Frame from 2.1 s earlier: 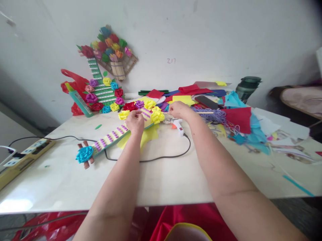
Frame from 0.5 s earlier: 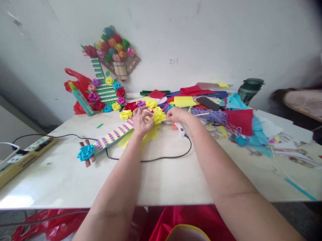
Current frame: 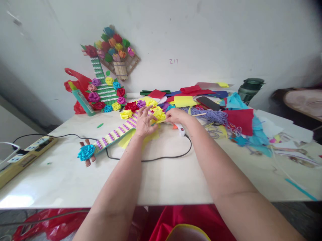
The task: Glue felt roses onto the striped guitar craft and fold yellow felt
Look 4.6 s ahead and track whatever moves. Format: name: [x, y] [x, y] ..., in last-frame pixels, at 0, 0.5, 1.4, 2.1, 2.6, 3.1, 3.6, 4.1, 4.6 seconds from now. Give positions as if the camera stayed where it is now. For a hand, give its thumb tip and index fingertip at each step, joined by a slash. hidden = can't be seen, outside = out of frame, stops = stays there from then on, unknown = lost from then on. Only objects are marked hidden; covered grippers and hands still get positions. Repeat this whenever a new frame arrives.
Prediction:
thin wooden stick: [191, 116] [190, 116] [189, 116] [189, 116] [187, 116] [186, 115] [186, 116] [187, 117] [185, 114]
right hand: [168, 121]/[167, 122] [166, 122]/[165, 122] [162, 122]/[160, 119] [164, 121]/[163, 121] [161, 121]/[160, 120] stops

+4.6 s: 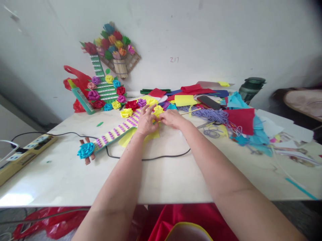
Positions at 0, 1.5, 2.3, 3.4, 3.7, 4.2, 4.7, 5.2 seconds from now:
left hand: [158, 123]/[157, 122] [156, 123]/[158, 122] [156, 123]/[157, 121] [156, 122]/[157, 121] [156, 122]/[158, 121] [145, 113]/[148, 115] [157, 120]/[159, 120] [153, 120]/[154, 116]

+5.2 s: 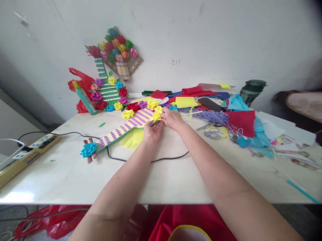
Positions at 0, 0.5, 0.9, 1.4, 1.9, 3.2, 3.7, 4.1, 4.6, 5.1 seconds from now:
thin wooden stick: [187, 114] [187, 116] [188, 115] [188, 114] [188, 112] [198, 110] [197, 113] [197, 113] [196, 113] [194, 112]
left hand: [154, 121]/[155, 117] [160, 122]/[158, 116] [160, 121]/[159, 116] [159, 121]/[158, 117] [159, 121]/[158, 117] [157, 119]/[157, 115] [156, 119]/[156, 115] [147, 120]/[155, 119] [144, 121]/[150, 122] [155, 118]/[161, 119]
right hand: [161, 118]/[161, 119] [161, 118]/[161, 119] [161, 118]/[161, 118] [161, 118]/[161, 118] [161, 117]/[160, 117] [167, 112]/[168, 112] [168, 114]/[169, 117] stops

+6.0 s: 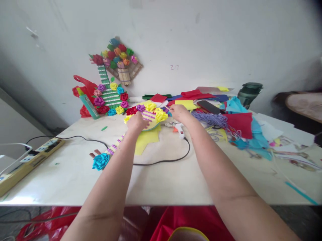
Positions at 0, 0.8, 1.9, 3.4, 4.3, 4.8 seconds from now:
striped guitar craft with felt roses: [131, 132] [132, 132] [144, 138] [144, 136] [142, 138] [143, 140]
left hand: [148, 123]/[142, 118] [135, 134]/[133, 122] [153, 133]/[146, 126] [156, 121]/[153, 117] stops
right hand: [170, 111]/[169, 112] [165, 120]/[164, 119] [165, 118]/[165, 119] unknown

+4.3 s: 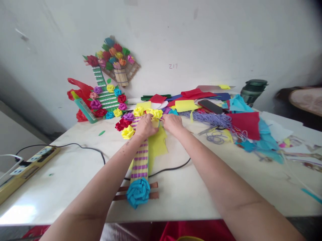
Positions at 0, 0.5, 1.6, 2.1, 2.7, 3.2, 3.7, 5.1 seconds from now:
left hand: [156, 128]/[153, 118] [157, 126]/[155, 119] [157, 123]/[158, 123] [156, 123]/[157, 123] [156, 122]/[156, 123] [157, 123]/[157, 123] [158, 123]/[157, 124] [160, 123]/[160, 125]

